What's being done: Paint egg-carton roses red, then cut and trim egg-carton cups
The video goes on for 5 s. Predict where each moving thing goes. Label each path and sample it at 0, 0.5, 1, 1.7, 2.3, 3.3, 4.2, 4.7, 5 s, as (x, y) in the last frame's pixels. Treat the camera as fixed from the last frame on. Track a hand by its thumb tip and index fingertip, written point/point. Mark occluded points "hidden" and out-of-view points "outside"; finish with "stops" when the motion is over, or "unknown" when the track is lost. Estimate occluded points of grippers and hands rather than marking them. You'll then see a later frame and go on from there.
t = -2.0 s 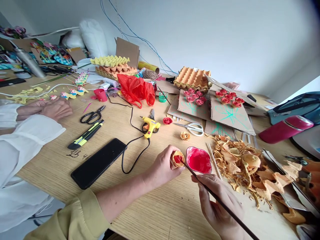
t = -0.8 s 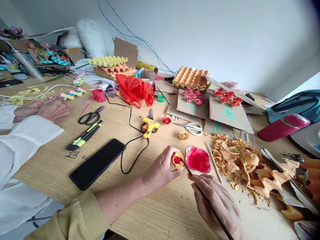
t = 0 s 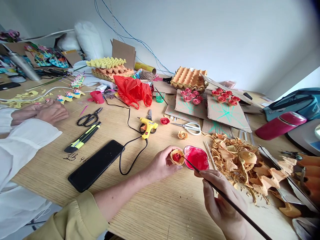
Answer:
egg-carton rose, partly painted red: (177, 157) (177, 157) (177, 157) (177, 160) stops
long dark paintbrush: (226, 198) (237, 185) (221, 179) (231, 195) (228, 200) (221, 201) (212, 199) (200, 203) (204, 202)
left hand: (186, 168)/(183, 153) (182, 166)/(182, 152) (177, 165)/(182, 151) (178, 165)/(185, 156) (179, 169)/(188, 160) (182, 170)/(185, 158) (184, 168)/(184, 157) stops
right hand: (205, 185)/(199, 178) (208, 170)/(203, 167) (203, 171)/(199, 168) (213, 185)/(206, 177) (207, 186)/(199, 180) (206, 194)/(200, 185) (200, 191)/(196, 183) (195, 198)/(189, 189) (197, 189)/(191, 182)

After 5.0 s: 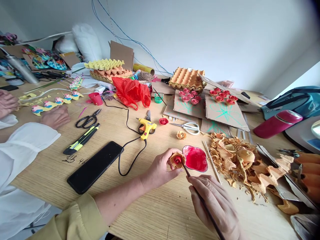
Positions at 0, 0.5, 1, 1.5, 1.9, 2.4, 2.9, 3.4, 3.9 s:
egg-carton rose, partly painted red: (177, 161) (177, 161) (175, 156) (176, 157) (177, 159) (176, 157) (175, 154) stops
long dark paintbrush: (202, 201) (196, 202) (228, 179) (239, 193) (234, 194) (239, 194) (239, 180) (224, 170) (251, 175)
left hand: (183, 168)/(184, 158) (181, 170)/(183, 158) (177, 164)/(177, 150) (177, 165)/(181, 152) (179, 167)/(183, 154) (178, 164)/(181, 151) (177, 163)/(179, 147) stops
right hand: (195, 188)/(189, 181) (192, 199)/(186, 191) (204, 170)/(202, 170) (212, 179)/(209, 170) (206, 179)/(201, 172) (212, 180)/(207, 172) (209, 168)/(204, 165) (206, 166)/(202, 166) (214, 167)/(210, 165)

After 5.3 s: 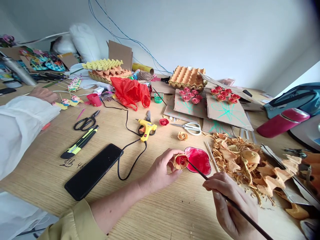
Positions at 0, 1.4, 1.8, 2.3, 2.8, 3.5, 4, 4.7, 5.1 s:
egg-carton rose, partly painted red: (179, 162) (176, 157) (176, 159) (177, 163) (177, 163) (177, 163) (176, 162) (176, 162) (173, 157)
long dark paintbrush: (228, 199) (253, 193) (232, 178) (219, 205) (218, 204) (210, 205) (210, 206) (212, 206) (247, 200)
left hand: (179, 169)/(185, 157) (179, 166)/(181, 151) (179, 169)/(180, 155) (180, 170)/(183, 157) (180, 170)/(183, 159) (180, 170)/(182, 159) (179, 169)/(181, 159) (178, 168)/(180, 159) (179, 168)/(176, 153)
right hand: (213, 191)/(205, 188) (214, 176)/(211, 174) (209, 173)/(206, 176) (206, 199)/(197, 191) (207, 195)/(198, 191) (201, 195)/(191, 193) (202, 197)/(193, 194) (200, 192)/(191, 191) (211, 178)/(206, 178)

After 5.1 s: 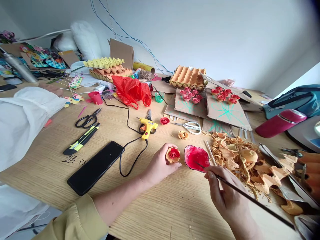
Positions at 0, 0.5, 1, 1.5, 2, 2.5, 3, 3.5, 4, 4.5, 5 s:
egg-carton rose, partly painted red: (173, 155) (175, 153) (176, 160) (177, 160) (177, 160) (177, 157) (177, 155) (179, 158) (181, 159) (181, 159) (179, 157)
long dark paintbrush: (244, 195) (230, 174) (220, 200) (218, 199) (217, 199) (245, 200) (237, 175) (250, 196) (244, 197) stops
left hand: (179, 165)/(177, 151) (178, 163)/(178, 149) (181, 167)/(181, 155) (180, 168)/(181, 156) (180, 168)/(181, 156) (181, 167)/(181, 153) (181, 165)/(181, 151) (181, 167)/(185, 155) (182, 169)/(187, 155) (182, 169)/(187, 155) (184, 166)/(184, 153)
right hand: (210, 174)/(206, 174) (210, 170)/(207, 172) (205, 192)/(198, 187) (204, 189)/(197, 186) (204, 189)/(196, 185) (214, 178)/(208, 177) (211, 166)/(206, 168) (224, 181)/(213, 177) (217, 182)/(208, 180) stops

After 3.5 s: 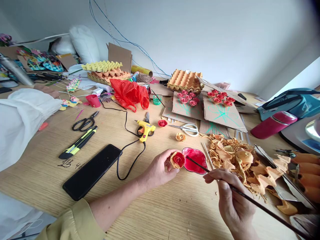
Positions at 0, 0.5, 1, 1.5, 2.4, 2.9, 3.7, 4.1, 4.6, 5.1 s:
long dark paintbrush: (245, 197) (240, 198) (239, 198) (239, 200) (233, 200) (242, 199) (251, 191) (219, 201) stops
left hand: (179, 169)/(183, 157) (180, 172)/(185, 157) (180, 171)/(184, 157) (182, 168)/(181, 155) (181, 170)/(180, 156) (178, 168)/(175, 152) (179, 168)/(178, 153) (180, 169)/(181, 158) stops
right hand: (220, 182)/(210, 179) (214, 183)/(205, 182) (213, 184)/(205, 182) (214, 185)/(205, 182) (210, 186)/(202, 183) (210, 180)/(204, 178) (217, 176)/(209, 175) (204, 193)/(194, 184) (205, 194)/(196, 187) (203, 193)/(193, 186)

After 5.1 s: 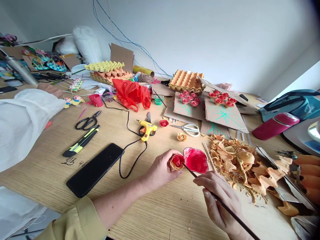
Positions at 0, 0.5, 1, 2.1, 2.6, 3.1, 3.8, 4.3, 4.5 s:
egg-carton rose, partly painted red: (177, 162) (176, 162) (174, 156) (177, 160) (178, 160) (177, 160) (175, 156) (176, 160) (176, 161)
long dark paintbrush: (220, 201) (219, 201) (235, 181) (240, 199) (240, 199) (239, 198) (226, 173) (237, 198) (244, 198)
right hand: (204, 192)/(195, 185) (204, 192)/(196, 185) (209, 172)/(205, 172) (212, 183)/(203, 179) (215, 182)/(205, 178) (213, 181)/(204, 177) (209, 171)/(204, 173) (211, 183)/(202, 178) (211, 181)/(202, 175)

